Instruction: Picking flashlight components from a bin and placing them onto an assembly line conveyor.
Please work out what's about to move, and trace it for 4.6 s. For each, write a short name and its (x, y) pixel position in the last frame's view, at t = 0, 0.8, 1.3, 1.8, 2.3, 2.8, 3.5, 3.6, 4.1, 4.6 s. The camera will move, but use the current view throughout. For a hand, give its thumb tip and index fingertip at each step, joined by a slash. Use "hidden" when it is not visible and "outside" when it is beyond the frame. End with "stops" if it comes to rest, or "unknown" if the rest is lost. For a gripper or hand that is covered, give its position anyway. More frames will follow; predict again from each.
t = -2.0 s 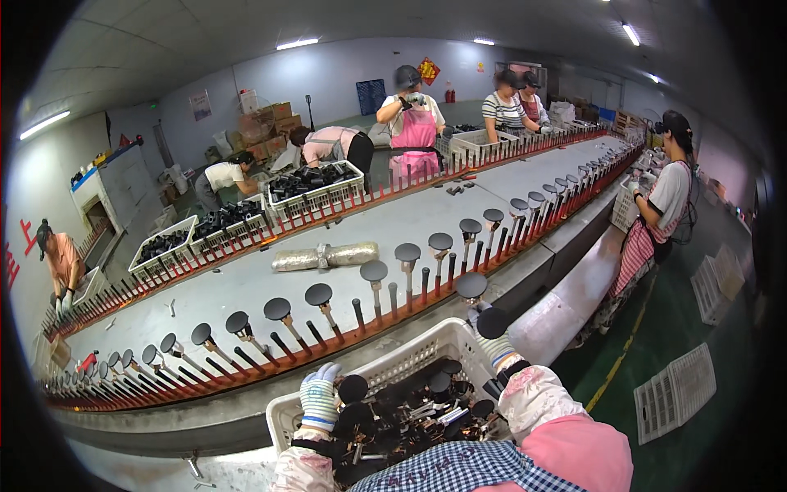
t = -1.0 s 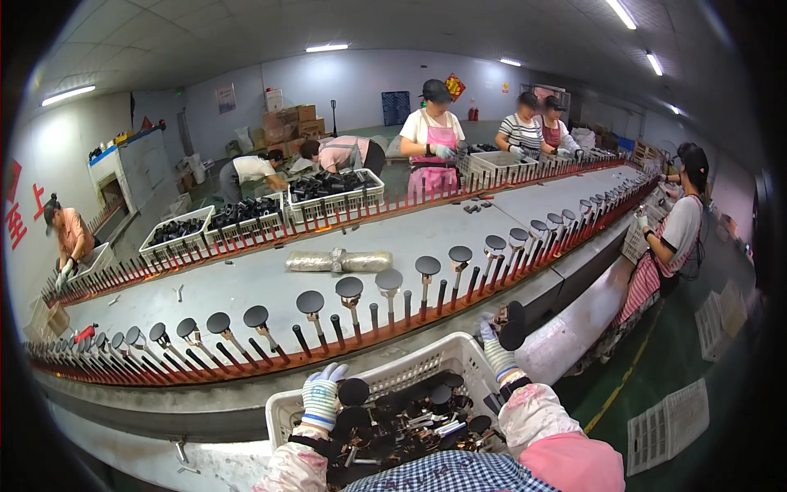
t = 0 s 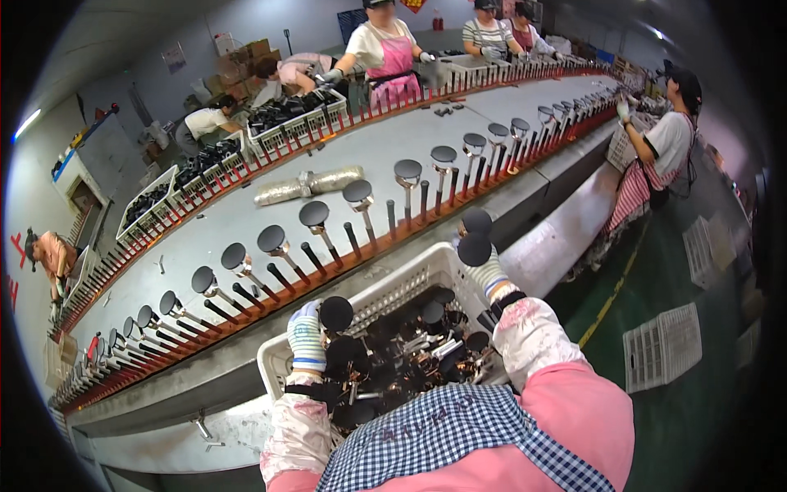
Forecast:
black disc-topped flashlight component: (476, 221) (519, 195) (536, 181) (554, 165) (565, 155) (578, 145) (530, 97) (527, 94) (541, 89) (541, 89)
black disc-topped flashlight component: (475, 250) (507, 227) (522, 214) (541, 198) (552, 187) (566, 174) (514, 121) (512, 118) (530, 131) (599, 128)
black disc-topped flashlight component: (336, 315) (382, 294) (414, 274) (446, 254) (471, 236) (500, 218) (537, 195) (540, 190) (551, 182) (561, 168)
left hand: (320, 321)/(320, 301) (375, 292)/(370, 274) (404, 273)/(400, 256) (437, 252)/(431, 235) (459, 234)/(455, 219) (488, 214)/(483, 200) (518, 191)/(514, 177) (521, 186)/(518, 172) (535, 175)/(531, 162) (557, 163)/(546, 150)
right hand: (461, 246)/(455, 242) (494, 224)/(488, 226) (510, 211)/(506, 210) (527, 200)/(526, 197) (540, 189)/(537, 187) (552, 174)/(547, 173) (514, 127)/(511, 123) (514, 128)/(510, 123) (533, 133)/(527, 129) (586, 129)/(582, 133)

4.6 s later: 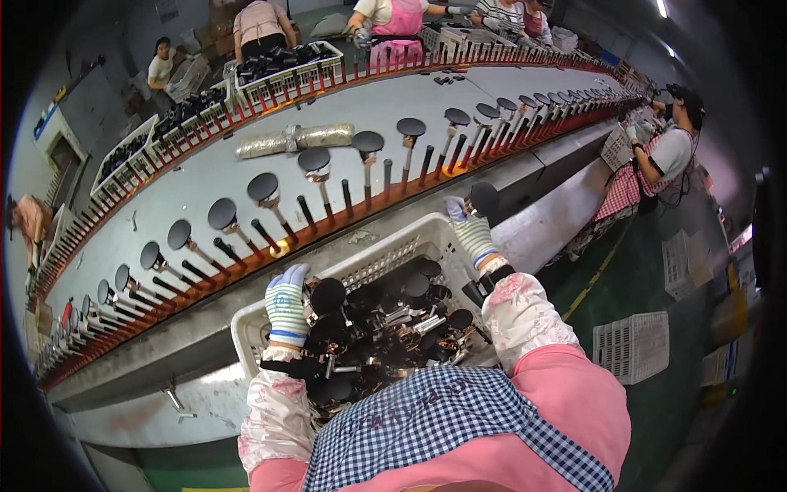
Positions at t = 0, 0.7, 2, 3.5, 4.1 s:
black disc-topped flashlight component: (483, 199) (495, 181) (540, 157) (570, 140) (578, 135)
black disc-topped flashlight component: (327, 296) (370, 271) (458, 224) (525, 183) (544, 173)
left hand: (320, 290)/(307, 266) (356, 262)/(352, 244) (440, 215)/(443, 199) (513, 175)/(513, 161) (532, 163)/(532, 151)
right hand: (448, 203)/(448, 204) (470, 190)/(469, 193) (523, 163)/(518, 167) (559, 143)/(555, 146) (568, 139)/(564, 141)

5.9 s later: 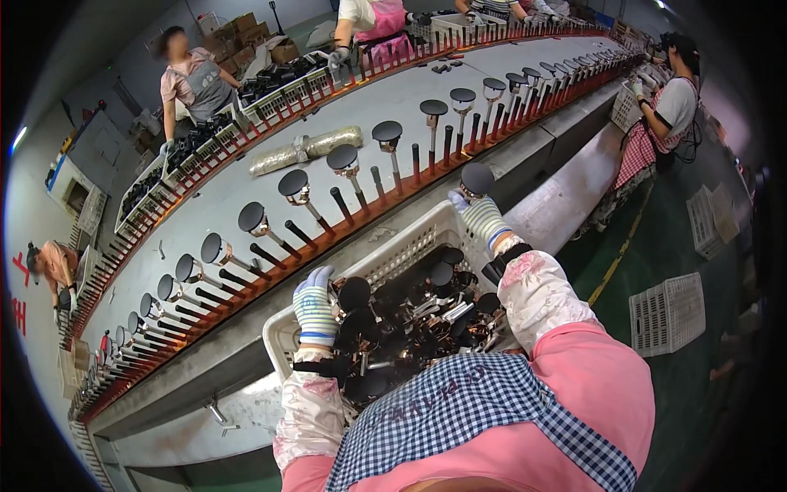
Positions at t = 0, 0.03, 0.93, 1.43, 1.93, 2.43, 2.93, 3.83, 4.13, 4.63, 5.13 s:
black disc-topped flashlight component: (477, 180) (478, 179) (517, 153) (532, 141) (549, 130) (559, 122) (572, 114) (587, 104) (591, 101) (598, 95) (603, 91)
black disc-topped flashlight component: (353, 294) (355, 293) (413, 254) (442, 233) (471, 212) (499, 192) (520, 176) (551, 152) (559, 146) (571, 136) (583, 127)
left hand: (331, 288)/(331, 269) (333, 287)/(333, 267) (391, 247)/(390, 228) (422, 226)/(421, 208) (452, 204)/(451, 187) (485, 187)/(479, 168) (501, 170)/(501, 153) (543, 146)/(534, 131) (551, 140)/(542, 126) (561, 129)/(556, 117) (577, 121)/(568, 109)
right hand: (450, 196)/(455, 194) (452, 195)/(456, 193) (495, 166)/(497, 167) (513, 152)/(513, 155) (532, 140)/(531, 143) (545, 131)/(543, 136) (559, 121)/(556, 124) (576, 109)/(572, 113) (581, 106)/(577, 110) (589, 100)/(585, 104) (596, 96)/(592, 99)

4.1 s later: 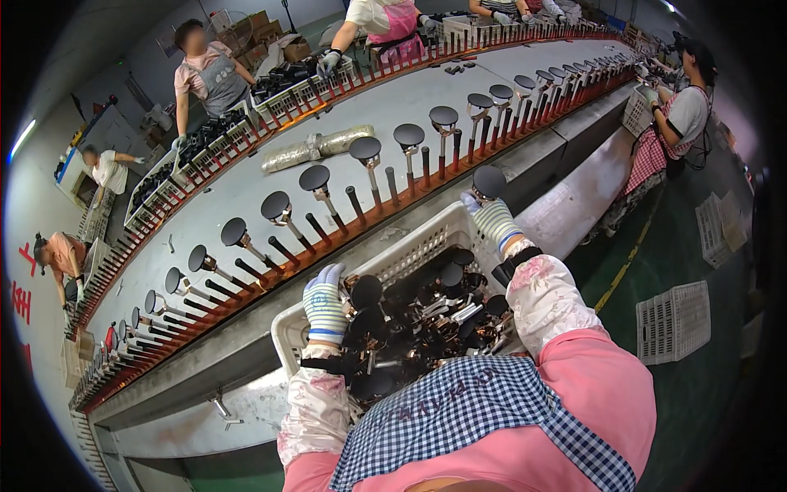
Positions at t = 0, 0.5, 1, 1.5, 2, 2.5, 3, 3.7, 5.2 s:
black disc-topped flashlight component: (489, 182) (510, 167) (529, 154) (545, 145) (558, 135) (575, 125) (587, 128) (600, 111) (611, 95)
black disc-topped flashlight component: (365, 292) (396, 272) (430, 250) (459, 232) (485, 212) (511, 195) (530, 181) (556, 162) (592, 132)
left hand: (352, 286)/(343, 266) (376, 265)/(374, 246) (417, 244)/(408, 224) (446, 227)/(436, 206) (467, 207)/(464, 189) (505, 191)/(491, 172) (525, 176)/(511, 159) (550, 156)/(539, 141) (588, 129)/(578, 115)
right hand: (462, 198)/(466, 196) (486, 181)/(488, 182) (508, 167)/(508, 169) (526, 155)/(526, 158) (541, 144)/(538, 148) (559, 131)/(555, 136) (569, 125)/(567, 127) (587, 113)/(585, 119) (606, 100)/(604, 104)

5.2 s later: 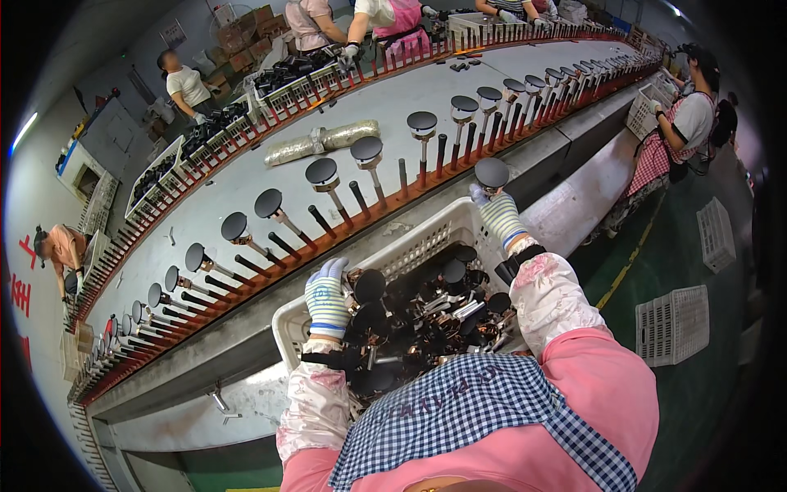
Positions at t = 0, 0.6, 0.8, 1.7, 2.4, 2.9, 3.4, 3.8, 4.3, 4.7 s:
black disc-topped flashlight component: (492, 173) (519, 161) (526, 157) (563, 137) (571, 127) (584, 120) (592, 114) (598, 109) (604, 105) (606, 103)
black disc-topped flashlight component: (369, 285) (406, 264) (419, 256) (476, 219) (508, 196) (532, 180) (551, 168) (564, 157) (576, 147) (582, 142)
left hand: (359, 283)/(346, 260) (396, 260)/(382, 237) (412, 253)/(395, 229) (465, 214)/(455, 193) (502, 194)/(487, 173) (527, 179)/(514, 157) (545, 163)/(533, 145) (559, 153)/(548, 136) (568, 142)/(561, 128) (575, 137)/(567, 123)
right hand: (472, 189)/(478, 189) (497, 174)/(500, 175) (504, 170)/(505, 172) (545, 142)/(542, 145) (557, 135)/(556, 141) (571, 127)/(569, 132) (580, 120)/(578, 125) (588, 115)/(586, 120) (595, 110)/(592, 115) (597, 109)/(595, 114)

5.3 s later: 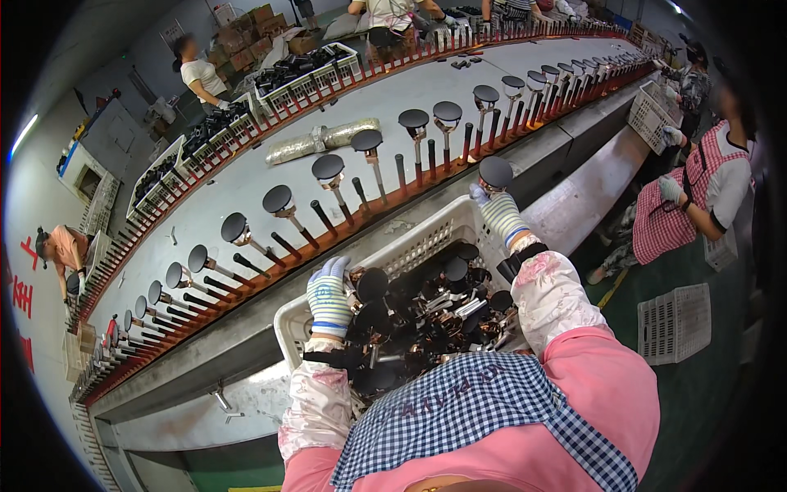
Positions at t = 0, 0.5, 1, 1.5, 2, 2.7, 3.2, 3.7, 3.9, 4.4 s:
black disc-topped flashlight component: (496, 172) (515, 160) (531, 150) (548, 140) (560, 132) (577, 122) (587, 115) (594, 110) (596, 109) (602, 105)
black disc-topped flashlight component: (371, 284) (405, 264) (434, 244) (466, 224) (491, 208) (524, 185) (541, 173) (558, 160) (563, 156) (574, 147)
left hand: (361, 281)/(347, 258) (396, 260)/(380, 238) (422, 239)/(412, 220) (456, 222)/(445, 200) (480, 206)/(470, 184) (517, 182)/(505, 163) (532, 169)/(522, 152) (550, 157)/(541, 140) (555, 152)/(548, 136) (569, 146)/(560, 129)
right hand: (471, 188)/(477, 187) (494, 173)/(496, 177) (513, 162)/(515, 163) (533, 151)/(533, 153) (546, 143)/(545, 144) (566, 128)/(564, 133) (577, 122)/(575, 125) (585, 117)/(583, 121) (588, 115)/(586, 119) (595, 112)/(592, 115)

